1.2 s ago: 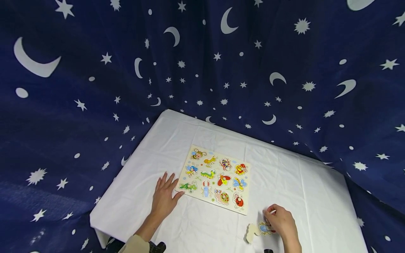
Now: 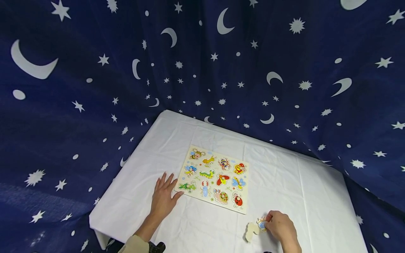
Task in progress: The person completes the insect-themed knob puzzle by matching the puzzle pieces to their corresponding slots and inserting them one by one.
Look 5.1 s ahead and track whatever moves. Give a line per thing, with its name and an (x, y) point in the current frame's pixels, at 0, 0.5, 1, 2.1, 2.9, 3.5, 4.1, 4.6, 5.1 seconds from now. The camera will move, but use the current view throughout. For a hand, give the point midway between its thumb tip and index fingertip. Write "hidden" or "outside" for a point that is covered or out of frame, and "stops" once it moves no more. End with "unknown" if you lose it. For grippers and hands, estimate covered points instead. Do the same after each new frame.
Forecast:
blue beetle puzzle piece: (263, 223) (259, 202) (248, 196) (220, 193) (208, 189) (205, 189) stops
right hand: (271, 228) (268, 205) (257, 199) (230, 192) (217, 192) (212, 192) (209, 192) (211, 193) (225, 201)

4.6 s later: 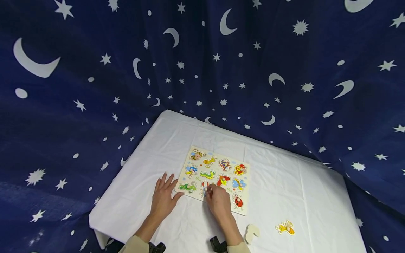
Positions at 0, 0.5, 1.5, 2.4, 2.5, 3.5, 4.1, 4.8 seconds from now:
green caterpillar puzzle piece with plain wooden back: (252, 232) (252, 232) (249, 236) (249, 229) (249, 227) (244, 207) (240, 204) (236, 197)
right hand: (212, 194) (226, 202) (252, 227) (253, 225) (254, 226) (249, 207) (245, 206) (240, 197)

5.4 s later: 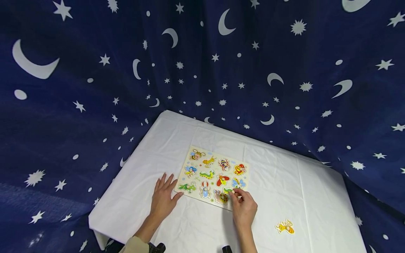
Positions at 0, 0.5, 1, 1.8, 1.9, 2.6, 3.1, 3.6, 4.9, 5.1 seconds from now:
green caterpillar puzzle piece with plain wooden back: (231, 191) (226, 186) (217, 182) (208, 175) (208, 175) (205, 175) (204, 174) (204, 174) (207, 175) (207, 175)
right hand: (237, 194) (232, 190) (224, 185) (216, 179) (215, 179) (211, 176) (211, 177) (210, 177) (237, 189) (241, 191)

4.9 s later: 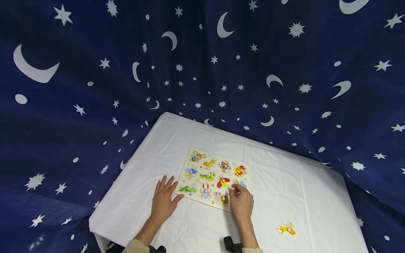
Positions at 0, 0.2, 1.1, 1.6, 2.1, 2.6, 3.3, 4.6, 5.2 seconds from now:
yellow ant puzzle piece: (286, 229) (286, 229) (286, 229) (286, 229) hidden hidden (286, 228) (256, 198) (242, 185)
right hand: (238, 191) (241, 193) (260, 204) (268, 209) (282, 219) (291, 227) (299, 234) (266, 202) (253, 187)

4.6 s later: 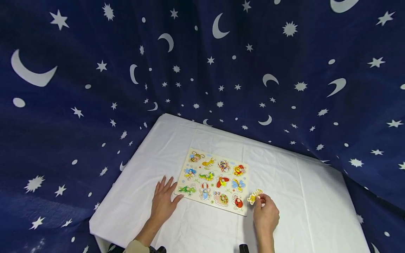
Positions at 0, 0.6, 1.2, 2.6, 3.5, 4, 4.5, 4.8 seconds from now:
yellow ant puzzle piece: (255, 197) (241, 184) (228, 174) (218, 170) (208, 164) (207, 164) stops
right hand: (265, 200) (251, 186) (236, 178) (224, 172) (215, 169) (212, 167) stops

